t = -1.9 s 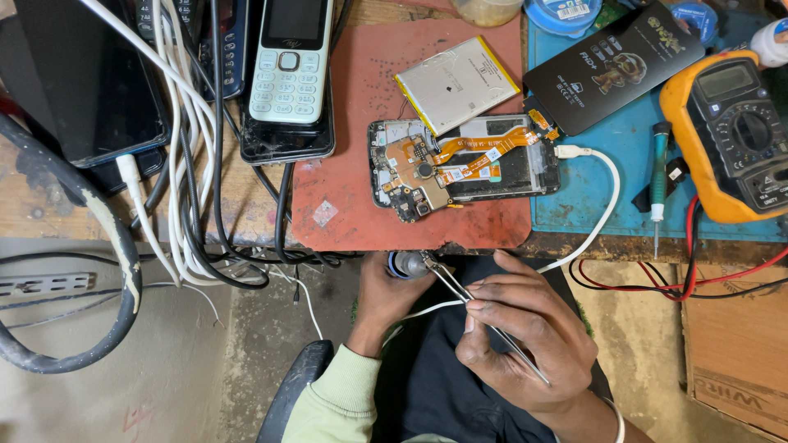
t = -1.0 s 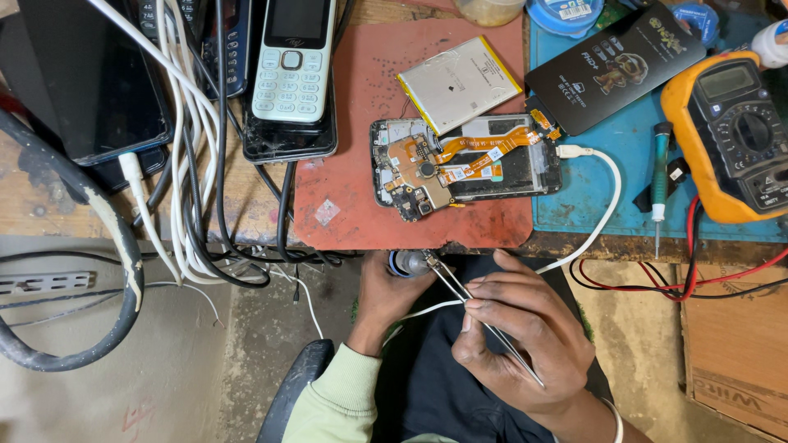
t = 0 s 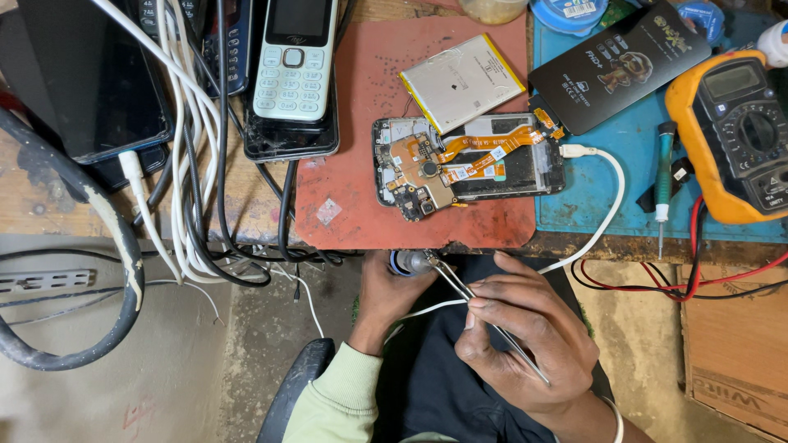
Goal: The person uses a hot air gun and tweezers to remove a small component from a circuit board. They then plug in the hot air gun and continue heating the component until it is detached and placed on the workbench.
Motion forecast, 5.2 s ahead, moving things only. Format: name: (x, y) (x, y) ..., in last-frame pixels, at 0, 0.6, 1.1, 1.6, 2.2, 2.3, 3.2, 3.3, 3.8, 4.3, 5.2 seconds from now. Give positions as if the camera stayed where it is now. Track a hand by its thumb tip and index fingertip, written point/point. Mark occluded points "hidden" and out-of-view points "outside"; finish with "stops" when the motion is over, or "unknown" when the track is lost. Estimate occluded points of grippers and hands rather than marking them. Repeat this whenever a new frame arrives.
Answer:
curved metal tweezers: (491, 320) (493, 318) (493, 317) (492, 318) (497, 320) (497, 320) (497, 319) (500, 318) (495, 314) (493, 319) (459, 332)
right hand: (468, 307)/(480, 296) (468, 305)/(481, 294) (469, 304)/(483, 293) (467, 305)/(482, 294) (473, 306)/(485, 295) (473, 306)/(487, 295) (470, 310)/(488, 296) (473, 307)/(489, 295) (470, 303)/(486, 291) (476, 304)/(490, 295) (447, 320)/(450, 321)

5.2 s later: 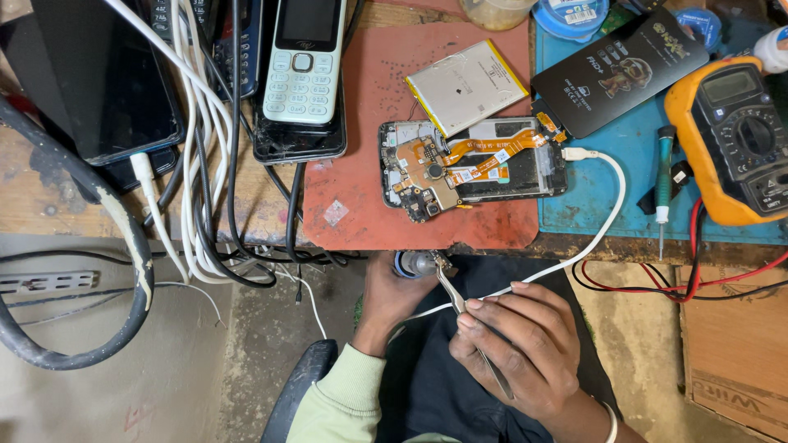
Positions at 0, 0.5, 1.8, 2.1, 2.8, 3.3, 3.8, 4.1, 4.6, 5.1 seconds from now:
hot air gun with blue handle: (414, 265) (417, 265) (414, 262) (415, 262) (408, 263) (408, 263) (381, 276) (377, 316) (396, 329) (365, 321)
curved metal tweezers: (474, 330) (475, 329) (471, 323) (473, 322) (461, 322) (461, 321) (596, 295) (646, 270) (669, 293) (508, 317)
tiny square metal component: hidden hidden hidden hidden hidden hidden (530, 233) (559, 221) stops
left hand: (441, 268)/(424, 245) (446, 269)/(426, 249) (447, 270)/(426, 251) (448, 271)/(428, 253) (439, 270)/(424, 253) (439, 272)/(422, 254) (407, 283)/(395, 256) (408, 299)/(394, 282) (432, 315)/(413, 293) (391, 305)/(384, 286)
right hand: (461, 318)/(467, 319) (458, 323)/(466, 322) (457, 322)/(466, 317) (459, 321)/(467, 316) (448, 323)/(455, 320) (450, 324)/(454, 323) (584, 291)/(609, 284) (640, 264)/(650, 261) (645, 281)/(674, 273) (492, 313)/(520, 294)

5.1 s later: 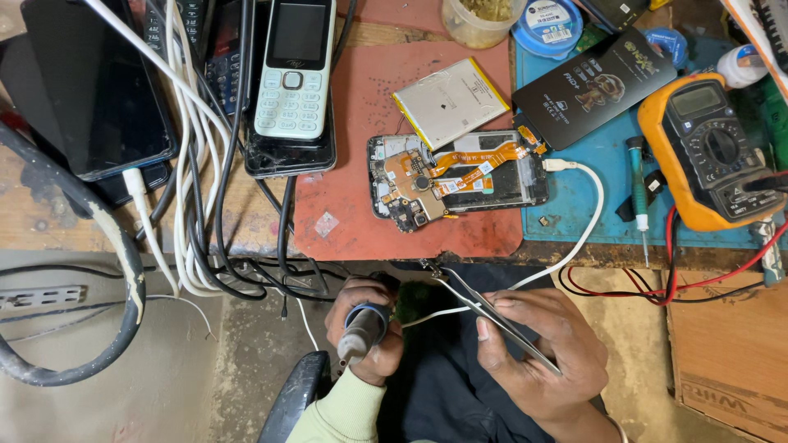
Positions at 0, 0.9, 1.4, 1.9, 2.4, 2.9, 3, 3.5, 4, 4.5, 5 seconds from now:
hot air gun with blue handle: (364, 327) (360, 326) (359, 327) (360, 334) (361, 343) (360, 340) (360, 341) (362, 343) (356, 343) (360, 340) (374, 327)
curved metal tweezers: (499, 320) (490, 325) (504, 356) (511, 407) (585, 330) (563, 301) (563, 301) (566, 307) (576, 319) (567, 301) (596, 293)
small black circuit board: (430, 265) (428, 265) (439, 290) (457, 333) (499, 283) (511, 255) (511, 255) (512, 263) (543, 284) (473, 251) (473, 245)
left hand: (389, 312)/(382, 294) (386, 317)/(376, 295) (378, 324)/(376, 294) (376, 334)/(380, 300) (379, 345)/(381, 309) (377, 344)/(380, 306) (377, 344)/(381, 306) (377, 349)/(382, 309) (372, 347)/(377, 308) (380, 337)/(379, 307) (393, 322)/(390, 295)
right hand: (483, 316)/(509, 298) (471, 317)/(492, 310) (494, 350)/(516, 352) (522, 419)/outside (594, 335)/(600, 317) (584, 298)/(575, 299) (584, 300)/(575, 299) (583, 305)/(574, 301) (595, 318)/(585, 307) (551, 296)/(580, 296) (569, 284)/(597, 280)

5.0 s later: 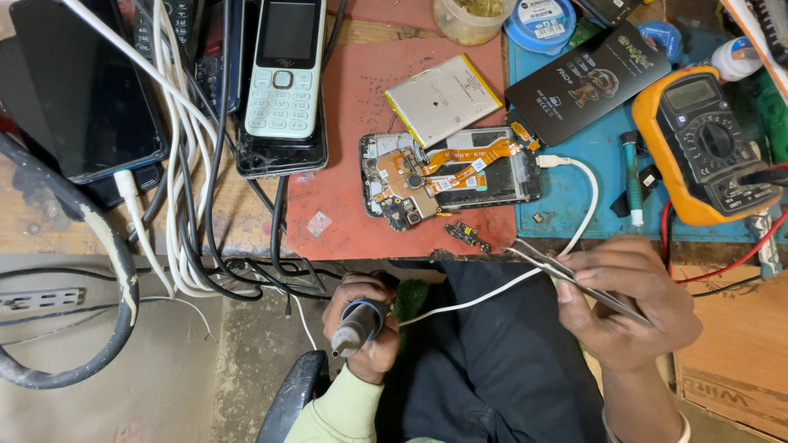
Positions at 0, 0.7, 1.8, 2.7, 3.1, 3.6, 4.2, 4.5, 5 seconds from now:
hot air gun with blue handle: (361, 322) (349, 325) (342, 333) (344, 332) (344, 331) (342, 333) stops
curved metal tweezers: (581, 284) (494, 295) (492, 325) (549, 284) (549, 285) (542, 298) (540, 299) (535, 298) (528, 299)
left hand: (379, 317)/(378, 291) (372, 311)/(368, 294) (359, 322)/(362, 299) (365, 322)/(366, 300) (359, 331)/(366, 299) (357, 332)/(364, 300) (356, 335)/(363, 300) (352, 333)/(361, 299) (351, 332)/(360, 297)
right hand: (555, 276)/(582, 271) (478, 300)/(490, 279) (479, 318)/(495, 307) (537, 282)/(547, 273) (536, 288)/(556, 274) (524, 295)/(539, 292) (524, 295)/(540, 289) (517, 293)/(533, 288) (509, 294)/(525, 289)

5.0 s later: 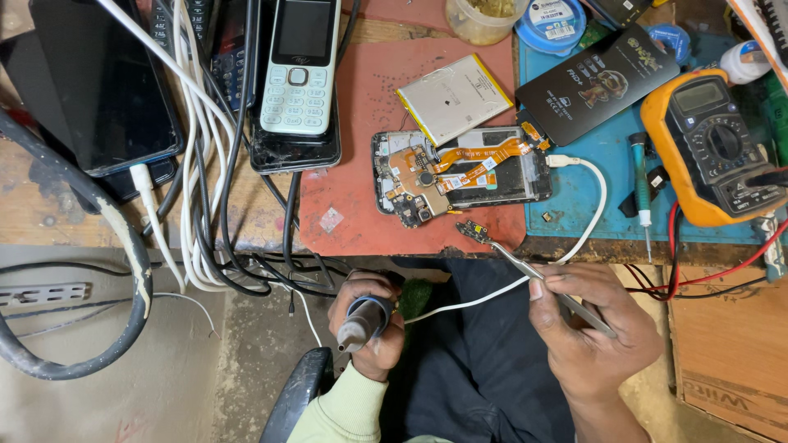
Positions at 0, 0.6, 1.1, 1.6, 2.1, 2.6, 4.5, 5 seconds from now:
curved metal tweezers: (555, 289) (557, 291) (558, 287) (556, 287) (573, 292) (599, 294) outside outside
left hand: (382, 320)/(386, 288) (384, 322)/(387, 290) (384, 319)/(385, 288) (385, 319)/(388, 289) (388, 320)/(389, 289) (398, 319)/(395, 296) unknown
right hand: (536, 285)/(553, 280) (536, 289)/(556, 282) (536, 283)/(557, 276) (538, 284)/(557, 278) (552, 284)/(570, 282) (589, 292)/(610, 285) outside outside

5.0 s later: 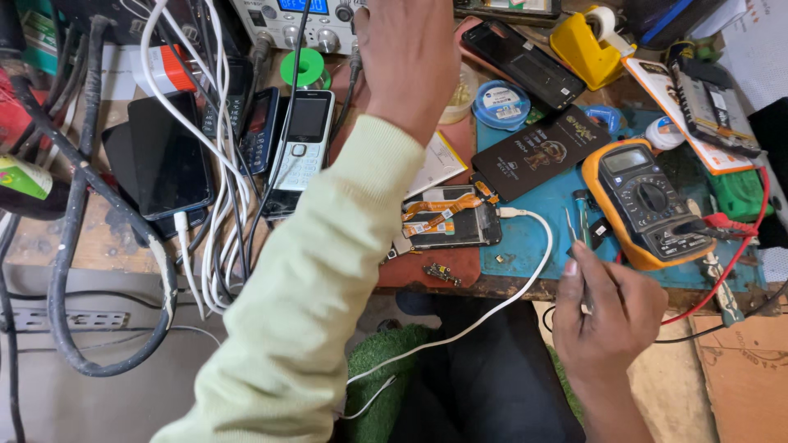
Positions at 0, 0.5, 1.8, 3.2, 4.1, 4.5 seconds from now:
curved metal tweezers: (580, 258) (553, 228) (543, 218) stops
small black circuit board: (442, 274) (442, 274) (432, 273) (426, 270) (443, 266) (444, 268)
left hand: (443, 17)/(436, 1) (438, 381)/(442, 330) (442, 355)/(456, 336) (419, 354)/(426, 333) (371, 202)/(366, 183) (377, 202)/(370, 185)
right hand: (569, 267)/(577, 253) (551, 252)/(562, 229) (422, 246)/(441, 194) (388, 236)/(392, 189) (398, 226)/(384, 191) (414, 233)/(394, 203)

